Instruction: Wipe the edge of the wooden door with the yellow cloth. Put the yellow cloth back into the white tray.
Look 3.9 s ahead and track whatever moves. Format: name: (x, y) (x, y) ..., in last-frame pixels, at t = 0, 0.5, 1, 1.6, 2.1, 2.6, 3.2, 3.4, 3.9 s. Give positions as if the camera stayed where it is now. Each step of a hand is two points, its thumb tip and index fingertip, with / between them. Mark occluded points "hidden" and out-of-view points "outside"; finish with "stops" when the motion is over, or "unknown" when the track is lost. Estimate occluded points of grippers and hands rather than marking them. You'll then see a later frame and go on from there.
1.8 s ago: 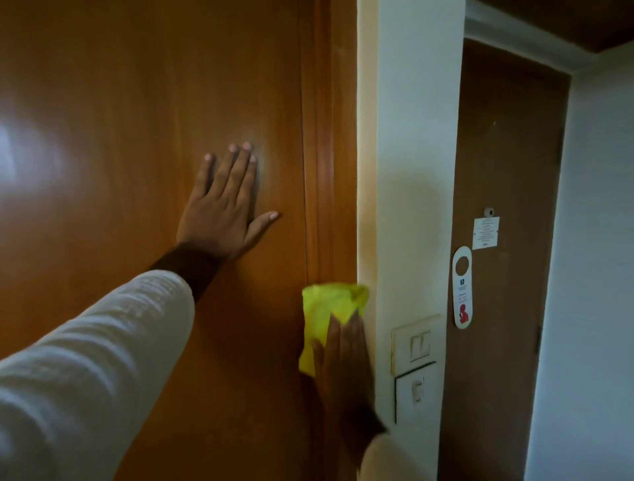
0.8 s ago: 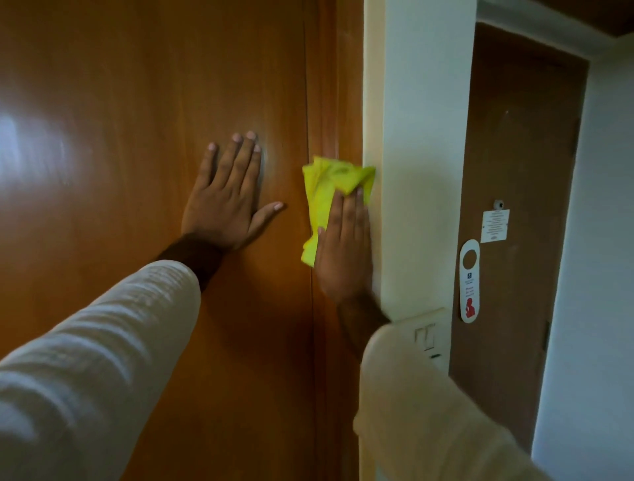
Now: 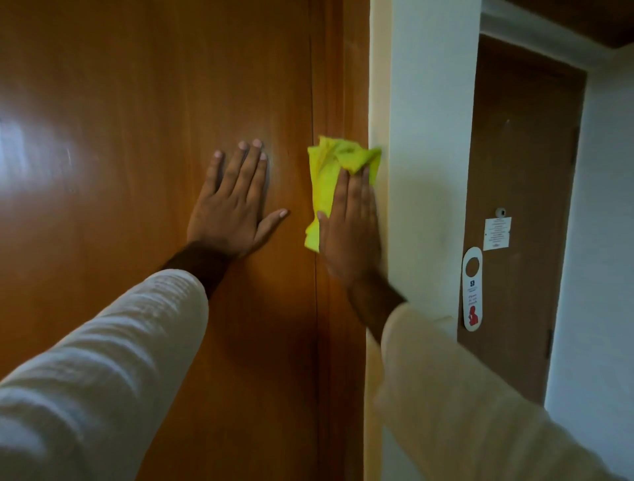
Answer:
yellow cloth: (339, 191) (341, 249) (343, 296) (340, 165) (340, 229) (339, 229) (403, 244) (458, 297) outside
left hand: (286, 207)/(259, 148) (285, 207)/(258, 149) (286, 207)/(259, 148) (285, 207)/(258, 149) (297, 201)/(270, 153) (331, 207)/(320, 188) (360, 233)/(354, 217) (412, 288)/(408, 275) outside
right hand: (317, 211)/(346, 171) (321, 269)/(348, 234) (324, 312)/(344, 288) (322, 190)/(350, 153) (322, 248)/(350, 213) (308, 255)/(347, 214) (428, 272)/(435, 263) (500, 309)/(488, 294) outside

